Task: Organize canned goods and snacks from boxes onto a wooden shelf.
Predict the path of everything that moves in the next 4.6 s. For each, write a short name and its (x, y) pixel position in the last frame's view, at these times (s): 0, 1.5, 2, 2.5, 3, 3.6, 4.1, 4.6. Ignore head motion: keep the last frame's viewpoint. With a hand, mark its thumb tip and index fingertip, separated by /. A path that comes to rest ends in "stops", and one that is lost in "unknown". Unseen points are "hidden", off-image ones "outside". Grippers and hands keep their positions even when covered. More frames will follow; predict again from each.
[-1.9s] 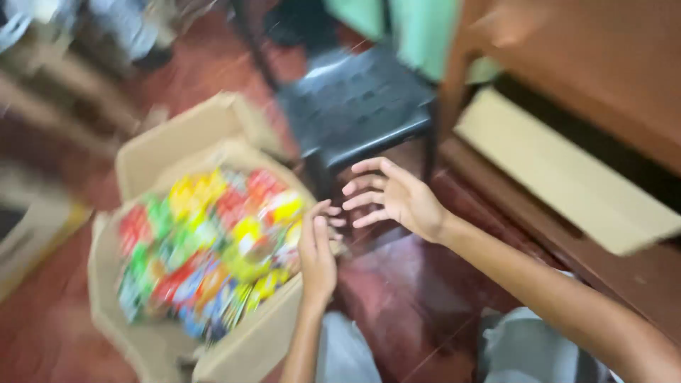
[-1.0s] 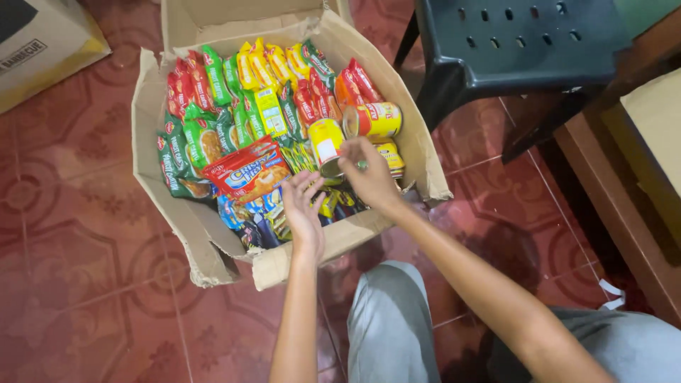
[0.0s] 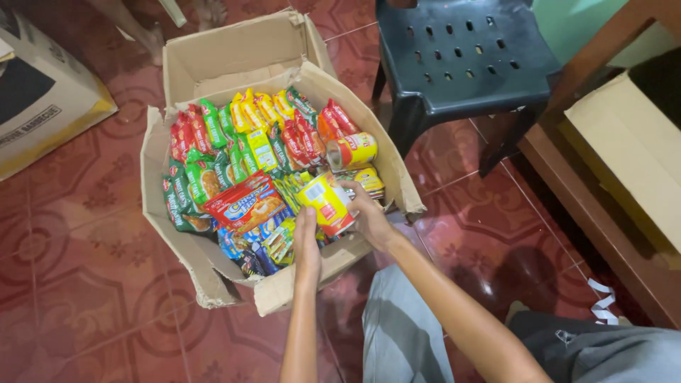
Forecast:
red and yellow Alaska milk can: (327, 204) (386, 210) (606, 192) outside outside outside outside outside
left hand: (305, 212)/(309, 203) (387, 207)/(383, 186) outside outside outside outside outside outside
right hand: (350, 205)/(338, 186) (407, 203)/(414, 166) outside outside outside outside outside outside

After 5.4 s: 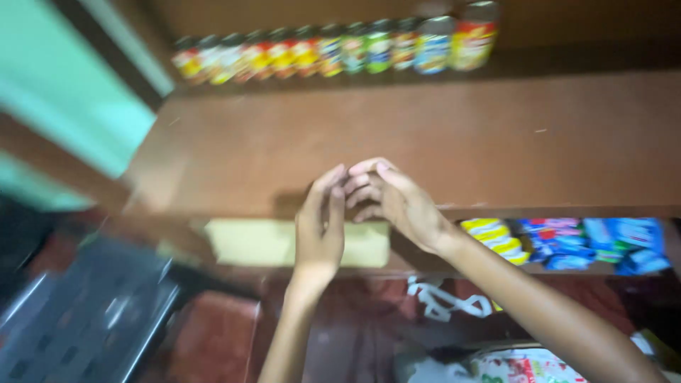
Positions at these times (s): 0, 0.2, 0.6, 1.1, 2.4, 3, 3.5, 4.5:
red and yellow Alaska milk can: outside outside outside outside outside outside (310, 381) (560, 133)
left hand: (337, 189)/(341, 170) outside/(169, 362) outside outside outside outside outside (588, 109)/(579, 97)
right hand: (384, 162)/(354, 173) (206, 323)/(176, 346) outside outside outside outside outside (639, 98)/(585, 100)

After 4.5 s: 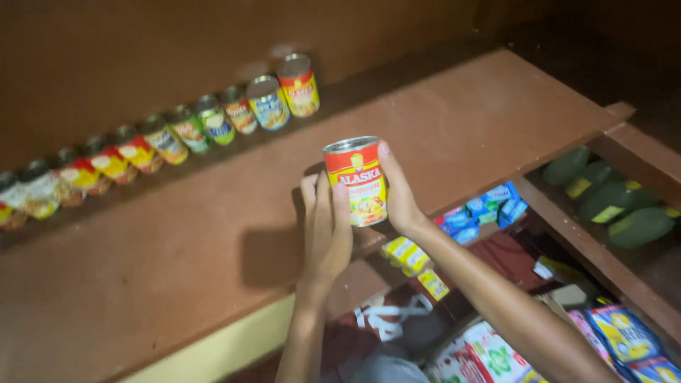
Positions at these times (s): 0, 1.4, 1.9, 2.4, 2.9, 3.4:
red and yellow Alaska milk can: (356, 182) (328, 71) (324, 67) (318, 70) hidden hidden
left hand: (335, 184)/(336, 164) (333, 100)/(321, 83) (328, 99)/(319, 86) (313, 123)/(312, 117) outside outside
right hand: (385, 146)/(352, 157) (330, 68)/(337, 47) (327, 66)/(332, 41) (331, 97)/(334, 77) outside outside

